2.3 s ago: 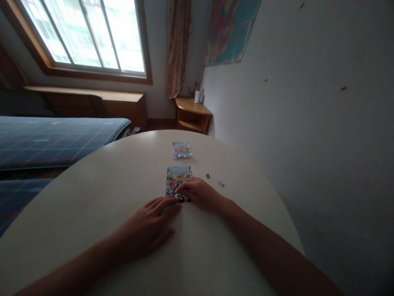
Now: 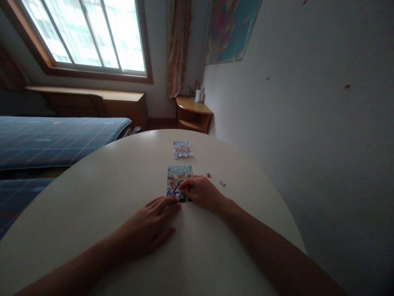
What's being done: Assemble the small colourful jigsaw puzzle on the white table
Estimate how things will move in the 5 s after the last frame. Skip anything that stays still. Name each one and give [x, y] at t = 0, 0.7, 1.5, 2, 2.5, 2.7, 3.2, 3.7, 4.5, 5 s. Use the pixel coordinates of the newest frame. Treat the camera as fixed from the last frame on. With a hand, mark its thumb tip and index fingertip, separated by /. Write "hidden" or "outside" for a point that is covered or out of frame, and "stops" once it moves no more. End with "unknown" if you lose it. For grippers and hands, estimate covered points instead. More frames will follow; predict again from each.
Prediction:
right hand: [182, 191]/[178, 190] [182, 192]/[179, 191] [190, 186]/[187, 185] [188, 198]/[192, 192] [189, 199]/[196, 196] [190, 198]/[196, 196] [191, 197]/[194, 199] [194, 202]/[190, 197] [190, 196]/[188, 199] [193, 199]/[190, 203]

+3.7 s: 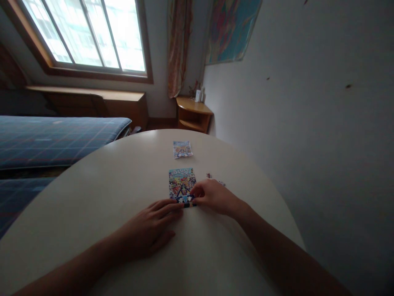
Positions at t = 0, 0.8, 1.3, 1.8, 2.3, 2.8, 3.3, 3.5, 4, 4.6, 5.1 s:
right hand: [194, 202]/[190, 197] [190, 196]/[188, 199] [194, 199]/[190, 203] [198, 204]/[195, 204] [196, 212]/[193, 212] [186, 201]/[185, 202] [185, 202]/[185, 203] [185, 202]/[185, 203] [185, 196]/[184, 195] [183, 182]/[183, 179] [182, 183]/[182, 179]

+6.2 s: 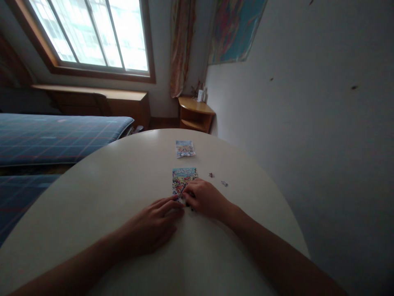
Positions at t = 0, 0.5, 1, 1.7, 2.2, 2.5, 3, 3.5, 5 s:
dark puzzle piece with grey back: [192, 215] [192, 215] [193, 215] [197, 245] stops
right hand: [184, 193]/[184, 197] [194, 197]/[192, 198] [198, 214]/[195, 215] [197, 196]/[194, 192] [196, 195]/[192, 192] [197, 195]/[195, 199] [195, 210]/[190, 206] [193, 206]/[192, 204] [190, 199]/[190, 199]

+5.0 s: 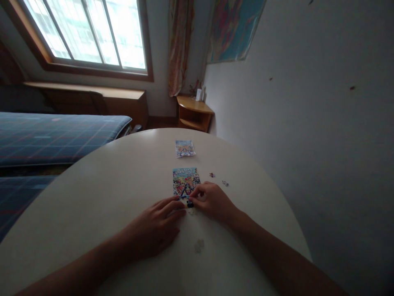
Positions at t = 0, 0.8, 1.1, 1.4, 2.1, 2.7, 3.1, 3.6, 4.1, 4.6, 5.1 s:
right hand: [191, 199]/[191, 199] [197, 207]/[192, 199] [196, 207]/[190, 197] [196, 208]/[188, 203] [199, 210]/[193, 213] [198, 196]/[191, 196] [197, 195]/[194, 193] [194, 193]/[195, 192] [184, 197]/[182, 195] [188, 196]/[183, 192] [188, 206]/[180, 200]

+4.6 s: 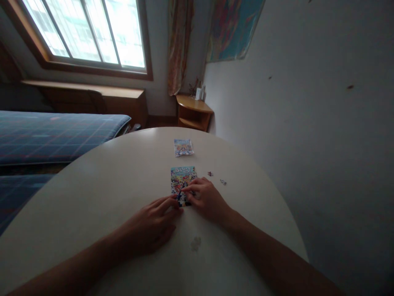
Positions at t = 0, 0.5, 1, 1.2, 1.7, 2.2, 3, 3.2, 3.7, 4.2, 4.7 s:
reddish puzzle piece: [210, 173] [210, 173] [210, 173] [210, 173] [210, 173] [210, 173] [210, 173] [210, 173] [210, 173] [210, 173] [205, 187]
dark puzzle piece with grey back: [196, 243] [196, 243] [196, 243] [192, 234] [188, 209] [191, 194] [193, 191] [193, 193] stops
right hand: [186, 195]/[181, 191] [186, 204]/[178, 198] [197, 237]/[194, 240] [197, 236]/[191, 240] [192, 209]/[191, 212] [193, 195]/[189, 194] [196, 194]/[191, 188] [194, 196]/[191, 192] [194, 199]/[191, 194] [199, 193]/[195, 192] [207, 190]/[201, 188]

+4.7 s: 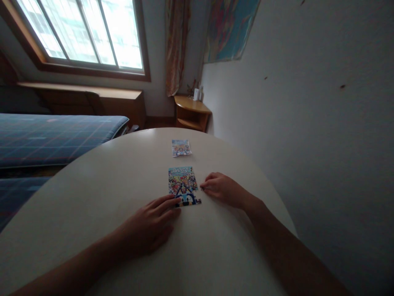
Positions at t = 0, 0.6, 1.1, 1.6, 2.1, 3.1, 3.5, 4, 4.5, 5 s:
reddish puzzle piece: [203, 187] [203, 191] [199, 190] [196, 195] stops
right hand: [204, 190]/[199, 188] [206, 194]/[202, 193] [203, 189]/[203, 189] [199, 204]/[197, 204] [198, 196]/[197, 195] [196, 194]/[197, 193] [195, 195]/[198, 195] [196, 195]/[198, 194] [194, 195]/[198, 194] [196, 193]/[202, 193]

